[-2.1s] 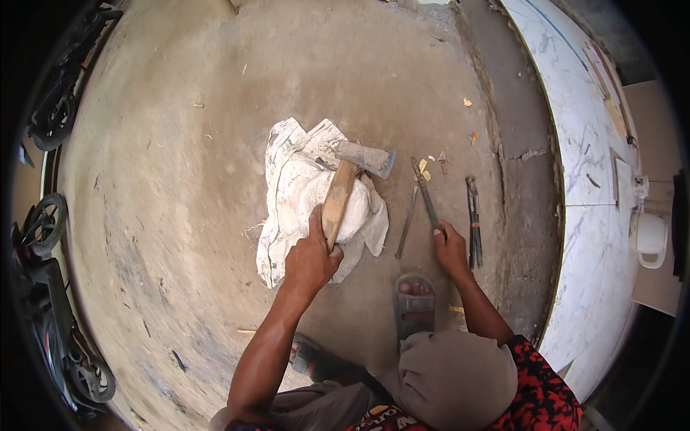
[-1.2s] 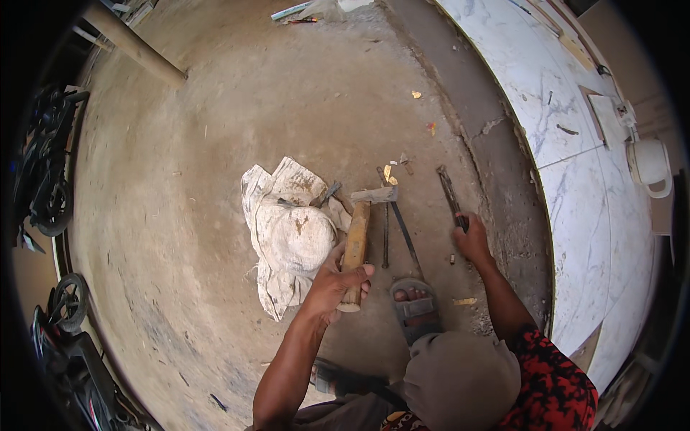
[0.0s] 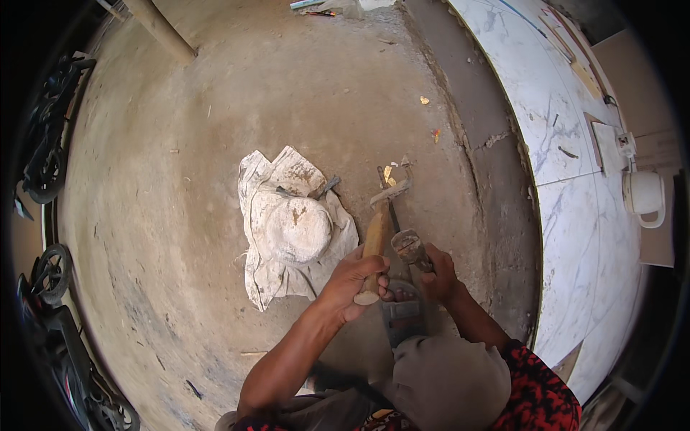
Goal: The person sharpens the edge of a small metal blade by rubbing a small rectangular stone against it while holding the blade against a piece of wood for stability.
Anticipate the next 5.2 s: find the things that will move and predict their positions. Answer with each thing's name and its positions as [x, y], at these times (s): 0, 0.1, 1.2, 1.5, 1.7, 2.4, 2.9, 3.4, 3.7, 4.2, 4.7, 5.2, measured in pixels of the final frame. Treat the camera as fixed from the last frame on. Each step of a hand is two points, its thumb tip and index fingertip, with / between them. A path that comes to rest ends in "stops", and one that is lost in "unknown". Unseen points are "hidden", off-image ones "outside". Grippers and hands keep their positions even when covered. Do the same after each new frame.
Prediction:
wooden-handled hatchet: [376, 235] [380, 237] [376, 215] [369, 216] [373, 216] [365, 225] [379, 224] [373, 219] [360, 221] [360, 230] [358, 223] [364, 227]
black-handled metal pincers: [414, 252] [404, 217] [415, 201] [419, 186] [440, 190] [434, 183] [374, 271] [434, 188] [404, 207] [377, 206] [384, 252] [392, 192]
left hand: [386, 264]/[383, 255] [393, 265]/[389, 255] [383, 266]/[365, 234] [369, 261]/[354, 228] [369, 263]/[356, 230] [354, 276]/[343, 248] [361, 274]/[353, 248] [371, 258]/[366, 244] [356, 243]/[367, 247] [352, 252]/[368, 254] [350, 246]/[366, 250] [365, 266]/[375, 265]
right hand: [418, 257]/[414, 240] [415, 239]/[415, 225] [428, 233]/[430, 221] [431, 219]/[432, 210] [445, 215]/[447, 214] [440, 231]/[442, 215] [405, 274]/[401, 251] [445, 226]/[435, 222] [422, 240]/[421, 228] [399, 241]/[402, 230] [402, 264]/[397, 242] [407, 236]/[409, 235]

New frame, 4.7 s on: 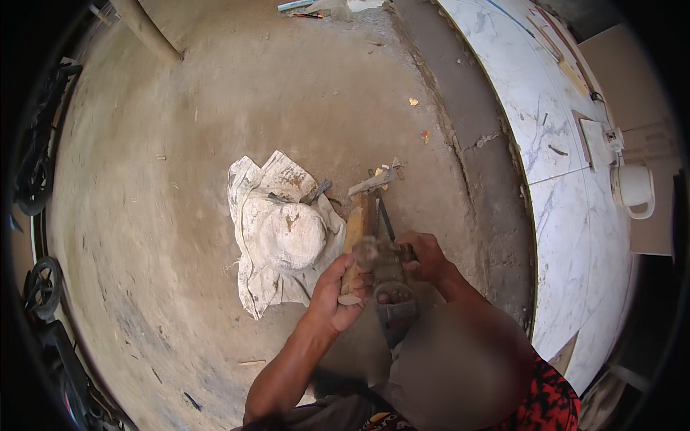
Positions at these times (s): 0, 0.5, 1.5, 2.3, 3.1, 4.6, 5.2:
wooden-handled hatchet: [357, 226] [363, 230] [370, 216] [366, 228] [358, 229] [372, 208] [364, 201]
black-handled metal pincers: [385, 254] [388, 194] [398, 196] [375, 202] [404, 209] [386, 180] [359, 241]
left hand: [350, 249]/[365, 253] [365, 269]/[375, 268] [359, 264]/[347, 235] [358, 268]/[345, 241] [361, 248]/[363, 249] [362, 237]/[360, 245] [359, 254]/[344, 234]
right hand: [402, 266]/[396, 244] [404, 237]/[405, 236] [415, 241]/[417, 225] [403, 234]/[414, 227] [409, 245]/[412, 235] [406, 213]/[411, 207] [404, 238]/[408, 226]

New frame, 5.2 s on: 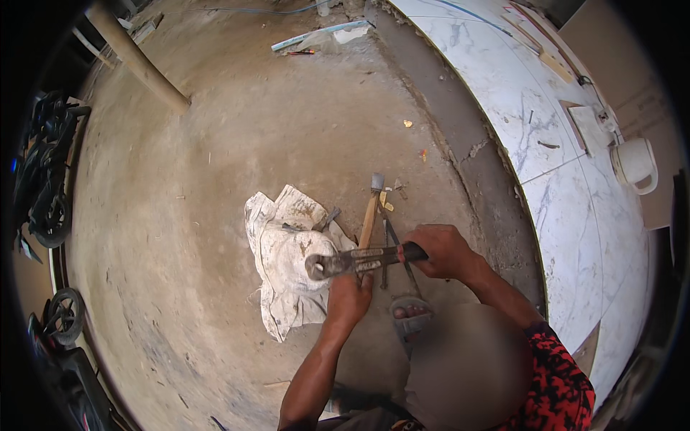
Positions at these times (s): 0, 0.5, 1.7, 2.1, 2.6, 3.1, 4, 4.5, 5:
wooden-handled hatchet: [369, 223] [366, 237] [373, 228] [368, 231] [358, 239] [373, 241] [362, 228] [371, 242] [369, 241]
black-handled metal pincers: [367, 260] [410, 263] [419, 180] [391, 205] [394, 232] [407, 264] [405, 213] [397, 225] [382, 295]
left hand: [368, 272]/[353, 255] [362, 282]/[346, 262] [369, 276]/[355, 254] [370, 270]/[359, 253] [366, 260]/[376, 259] [371, 270]/[383, 269] [376, 278]/[376, 267] [382, 278]/[371, 260] [371, 287]/[357, 264]
right hand: [408, 252]/[410, 240] [426, 241]/[431, 232] [429, 227]/[435, 224] [423, 232]/[429, 228] [401, 252]/[409, 249] [411, 249]/[414, 241] [412, 238]/[423, 239] [416, 238]/[429, 235] [401, 247]/[411, 245]

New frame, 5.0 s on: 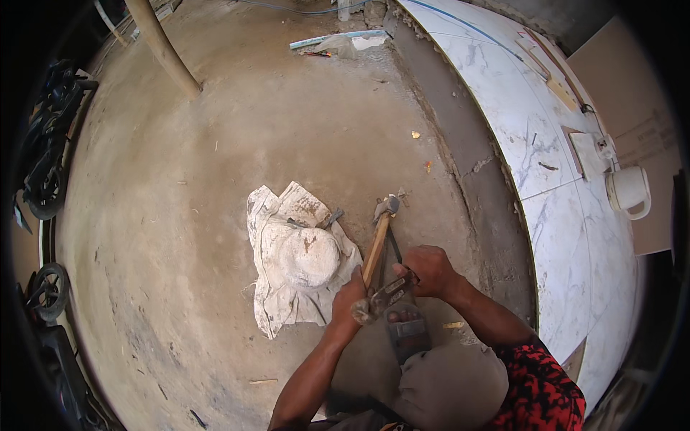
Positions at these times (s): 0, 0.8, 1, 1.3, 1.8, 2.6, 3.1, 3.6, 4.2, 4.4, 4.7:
wooden-handled hatchet: [377, 244] [397, 242] [390, 257] [391, 249] [382, 246] [388, 247] [378, 243] [391, 240] [381, 249] [378, 247] [382, 227]
black-handled metal pincers: [386, 296] [412, 250] [398, 245] [409, 229] [443, 226] [417, 233] [412, 222] [410, 214] [424, 223] [403, 229] [413, 198]
left hand: [374, 288]/[363, 265] [388, 291]/[378, 270] [385, 295]/[374, 275] [386, 288]/[375, 267] [388, 279]/[391, 272] [385, 271]/[400, 269] [379, 266]/[393, 264] [391, 273]/[402, 269] [394, 284]/[394, 278] [390, 282]/[390, 275] [376, 273]/[364, 250]
right hand: [409, 251]/[418, 250] [424, 255]/[432, 254] [422, 258]/[425, 254] [429, 251]/[434, 248] [435, 243]/[438, 245] [419, 250]/[423, 242] [414, 240]/[418, 237] [419, 237]/[421, 231] [434, 254]/[438, 241] [421, 256]/[423, 235] [436, 224]/[442, 217]

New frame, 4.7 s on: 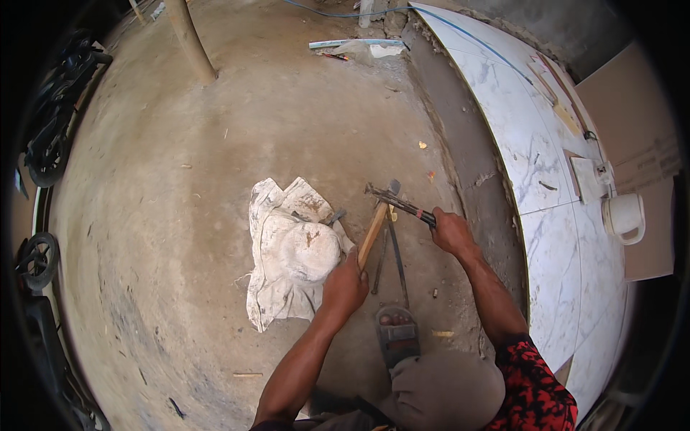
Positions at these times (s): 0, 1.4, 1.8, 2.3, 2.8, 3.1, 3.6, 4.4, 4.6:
wooden-handled hatchet: [372, 232] [378, 240] [381, 238] [392, 249] [381, 264] [388, 264] [373, 262] [370, 249] [373, 255]
black-handled metal pincers: [403, 206] [396, 263] [413, 214] [439, 198] [400, 250] [404, 259] [386, 245] [388, 290] [390, 226]
left hand: [364, 276]/[353, 253] [361, 292]/[352, 270] [362, 283]/[354, 259] [383, 298]/[365, 274] [387, 300]/[377, 282] [389, 303]/[378, 286] [382, 292]/[365, 271] [379, 295]/[365, 276] [378, 285]/[368, 270]
right hand: [424, 233]/[431, 226] [412, 258]/[420, 255] [422, 246]/[428, 244] [402, 231]/[413, 234] [409, 258]/[420, 258] [413, 275]/[420, 270] [411, 264]/[418, 262] [401, 258]/[406, 255] [407, 252]/[414, 252]

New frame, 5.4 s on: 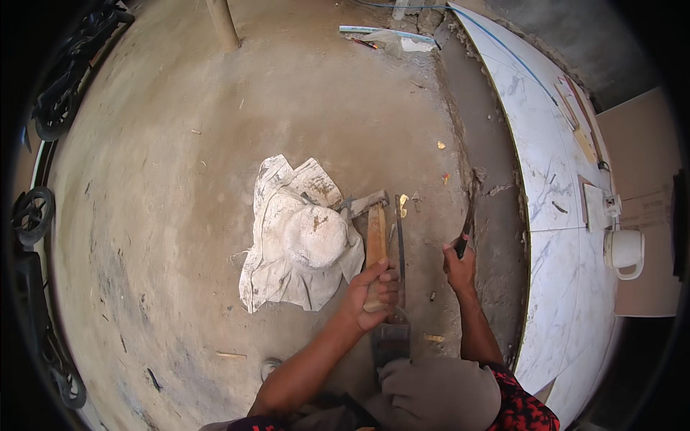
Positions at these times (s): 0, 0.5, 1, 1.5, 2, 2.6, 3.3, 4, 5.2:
wooden-handled hatchet: [376, 241] [392, 259] [404, 249] [406, 244] [399, 247] [395, 253] [398, 243] [408, 259] [408, 262]
black-handled metal pincers: [469, 218] [491, 287] [470, 278] [441, 223] [421, 231] [513, 313] [459, 231] [487, 240] [475, 239]
left hand: [385, 258]/[391, 263] [399, 281]/[404, 285] [406, 275]/[411, 279] [408, 277]/[414, 281] [404, 271]/[409, 276] [397, 282]/[402, 285] [399, 290]/[401, 294] [412, 323]/[413, 315] [407, 294]/[404, 293]
right hand: [445, 245]/[450, 254] [433, 261]/[438, 267] [440, 268]/[443, 270] [433, 253]/[440, 261] [425, 253]/[434, 260] [450, 265]/[450, 272] [433, 258]/[433, 267] [412, 263]/[430, 258] [418, 265]/[425, 260]

